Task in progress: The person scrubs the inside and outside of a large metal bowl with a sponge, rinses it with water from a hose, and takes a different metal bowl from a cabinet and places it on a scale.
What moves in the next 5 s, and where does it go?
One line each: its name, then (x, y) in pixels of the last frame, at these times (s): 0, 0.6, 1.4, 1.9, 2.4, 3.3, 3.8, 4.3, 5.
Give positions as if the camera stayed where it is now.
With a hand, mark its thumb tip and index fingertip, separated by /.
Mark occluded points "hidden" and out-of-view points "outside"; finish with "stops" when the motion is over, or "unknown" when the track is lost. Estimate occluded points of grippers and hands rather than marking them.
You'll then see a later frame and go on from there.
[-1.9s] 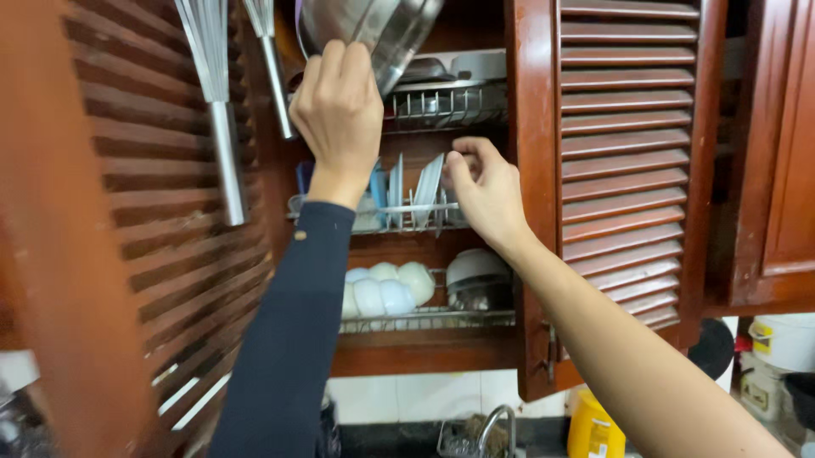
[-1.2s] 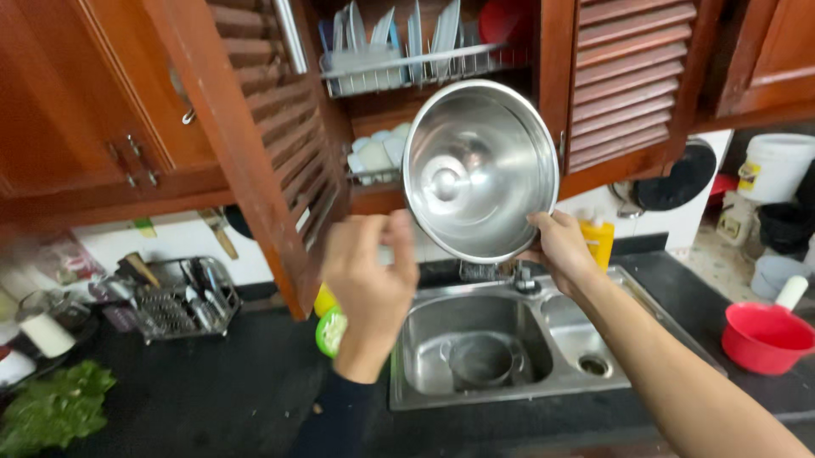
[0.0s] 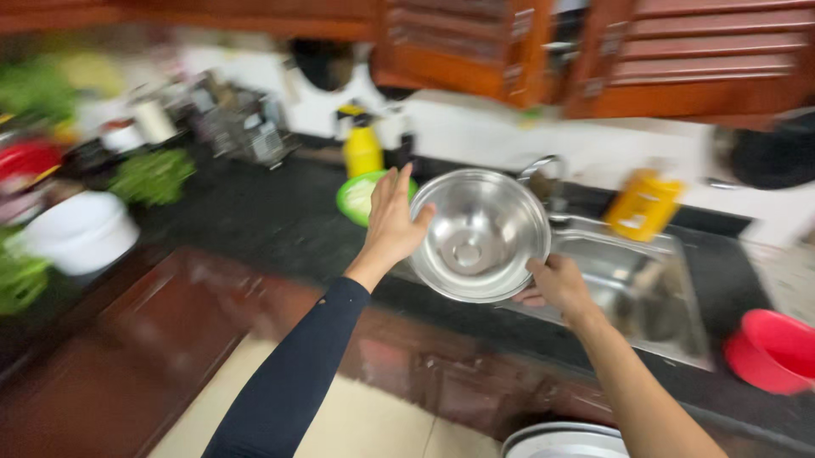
stainless steel mixing bowl: (478, 235) outside hidden hidden hidden hidden hidden hidden outside
left hand: (429, 207)/(404, 165) outside unknown
right hand: (531, 260)/(524, 270) outside unknown

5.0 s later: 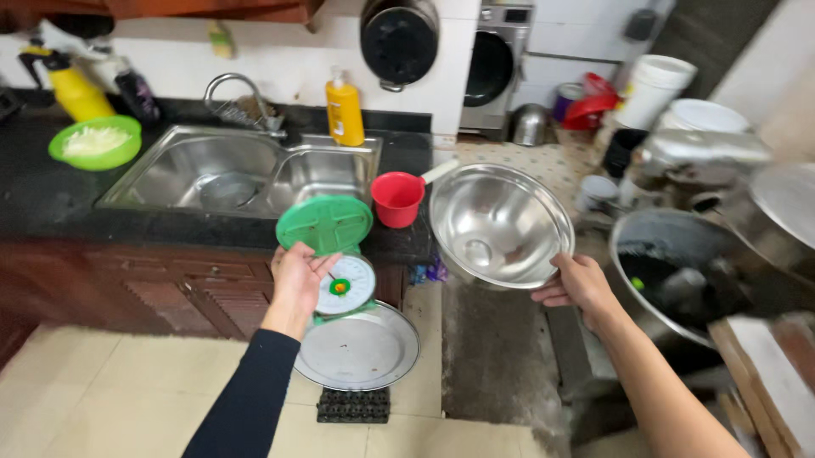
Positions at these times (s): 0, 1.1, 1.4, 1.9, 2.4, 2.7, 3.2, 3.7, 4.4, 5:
stainless steel mixing bowl: (500, 226) (305, 163) (300, 183) (300, 180) (309, 184) stops
green kitchen scale with white dial: (334, 256) (340, 216) (354, 217) (350, 217) (350, 217) (350, 217) (350, 217) (350, 217) (356, 206) (365, 195)
red plastic water scoop with white handle: (397, 198) (397, 198) (397, 198) (397, 198) (388, 205) (396, 158) (405, 135) (397, 134) stops
left hand: (309, 249)/(304, 238) (345, 208)/(320, 207) (355, 208)/(331, 213) (334, 225)/(319, 231) (391, 209)/(383, 218) (408, 183)/(400, 190) (407, 191)/(400, 196) (355, 224)/(337, 228) (358, 218)/(339, 217) (359, 216)/(340, 215)
right hand: (556, 255)/(544, 268) (358, 128)/(358, 147) (351, 136)/(353, 155) (350, 122)/(353, 139) (415, 194)/(413, 201) (425, 150)/(419, 149) (428, 129)/(425, 110) (368, 175)/(351, 170) (332, 207)/(317, 216) (329, 203)/(316, 207)

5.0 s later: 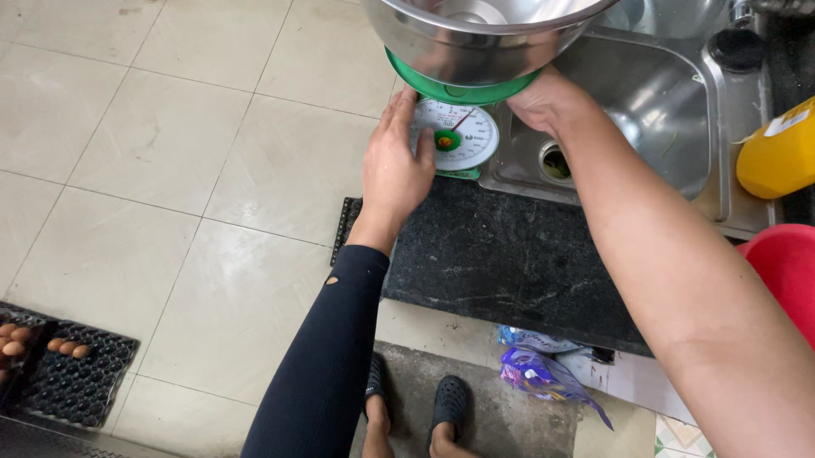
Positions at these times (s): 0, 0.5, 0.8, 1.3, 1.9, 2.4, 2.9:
stainless steel mixing bowl: (481, 23) (481, 23) (481, 23) (481, 23) (185, 38) outside hidden
left hand: (425, 133)/(410, 82) (423, 133)/(409, 81) (406, 142)/(390, 82) (320, 17)/outside outside unknown
right hand: (465, 76)/(458, 57) (461, 77)/(457, 56) (499, 96)/(508, 64) outside outside outside unknown

